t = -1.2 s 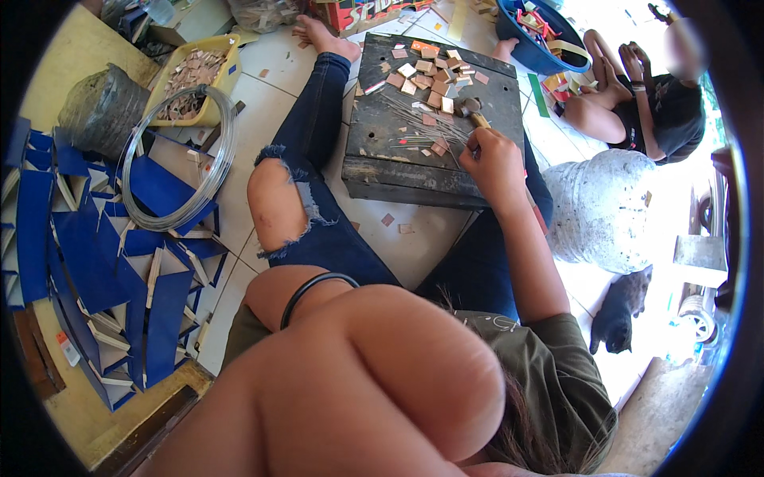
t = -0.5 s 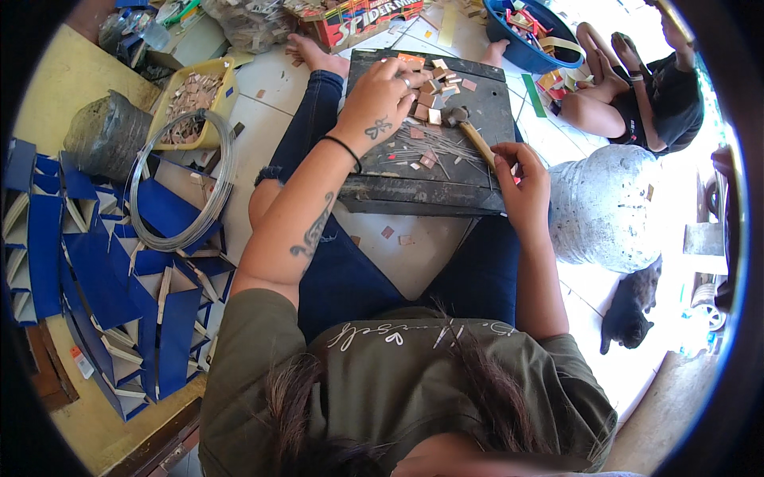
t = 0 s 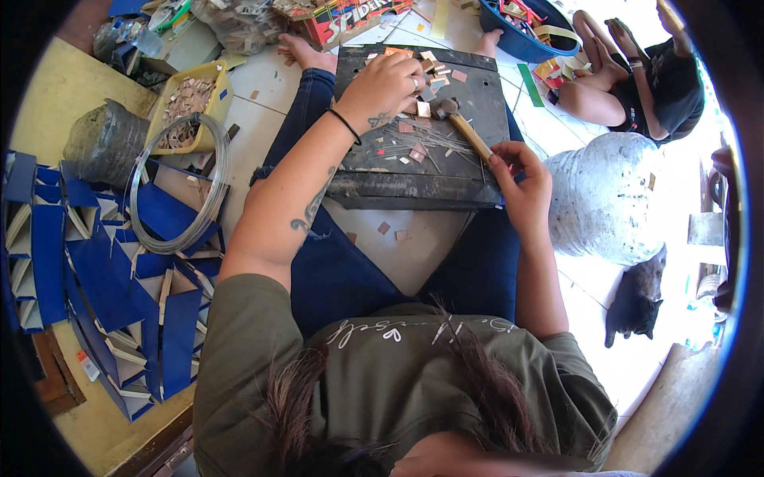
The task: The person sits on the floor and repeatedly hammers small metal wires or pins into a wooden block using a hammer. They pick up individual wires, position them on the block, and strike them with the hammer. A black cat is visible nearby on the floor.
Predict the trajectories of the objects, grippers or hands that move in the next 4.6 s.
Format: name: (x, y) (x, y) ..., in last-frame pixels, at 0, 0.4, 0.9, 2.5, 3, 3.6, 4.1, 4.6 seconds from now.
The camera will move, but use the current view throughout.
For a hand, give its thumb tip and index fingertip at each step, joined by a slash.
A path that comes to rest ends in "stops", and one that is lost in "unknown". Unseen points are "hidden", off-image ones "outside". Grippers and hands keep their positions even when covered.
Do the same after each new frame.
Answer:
wooden-handled hammer: (476, 142) (476, 142) (476, 142) (498, 170) (491, 206) (502, 162) (473, 135) (473, 135)
small square wooden piece: (423, 81) (422, 167) (423, 170) (416, 168) (416, 167) (415, 163) (427, 189) (450, 197)
short thin metal wire: hidden (459, 151) (433, 168) (434, 172) (435, 170) (434, 166) (445, 178) (452, 179)
left hand: (414, 98)/(416, 90) (423, 171)/(423, 161) (425, 176)/(422, 167) (431, 166)/(426, 166) (431, 165)/(425, 164) (430, 163)/(426, 161) (440, 189)/(436, 185) (448, 194)/(448, 201)
right hand: (496, 159)/(497, 151) (472, 159)/(475, 155) (438, 166)/(444, 160) (513, 217)/(514, 184) (512, 262)/(513, 221) (517, 209)/(520, 174) (463, 171)/(464, 157) (455, 168)/(455, 169)

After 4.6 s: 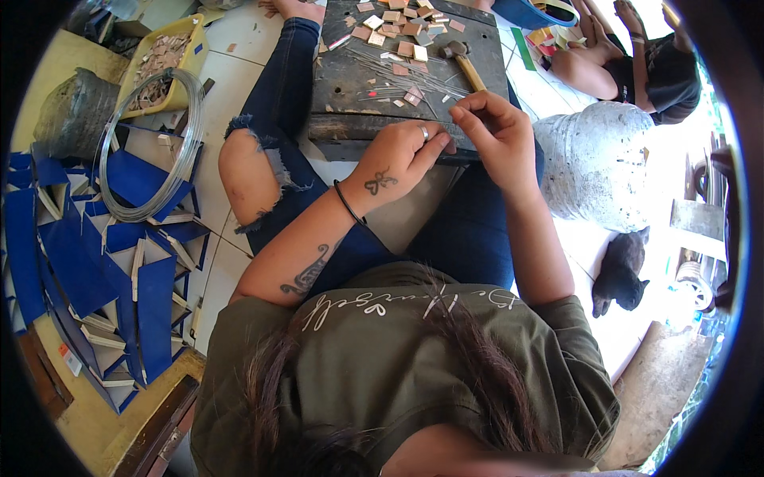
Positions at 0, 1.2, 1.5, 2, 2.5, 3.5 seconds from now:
wooden-handled hammer: (475, 81) (484, 98) (492, 101) (501, 132) (494, 142) (490, 142)
small square wooden piece: (449, 144) (424, 111) hidden hidden hidden hidden
short thin metal wire: (451, 125) (440, 102) (435, 110) stops
left hand: (447, 139)/(445, 149) (431, 116)/(432, 107) (429, 111)/(427, 108) stops
right hand: (455, 113)/(454, 114) (494, 124)/(511, 105) (510, 147)/(518, 126) (528, 210)/(529, 173) (533, 215)/(533, 178) (523, 210)/(522, 177)

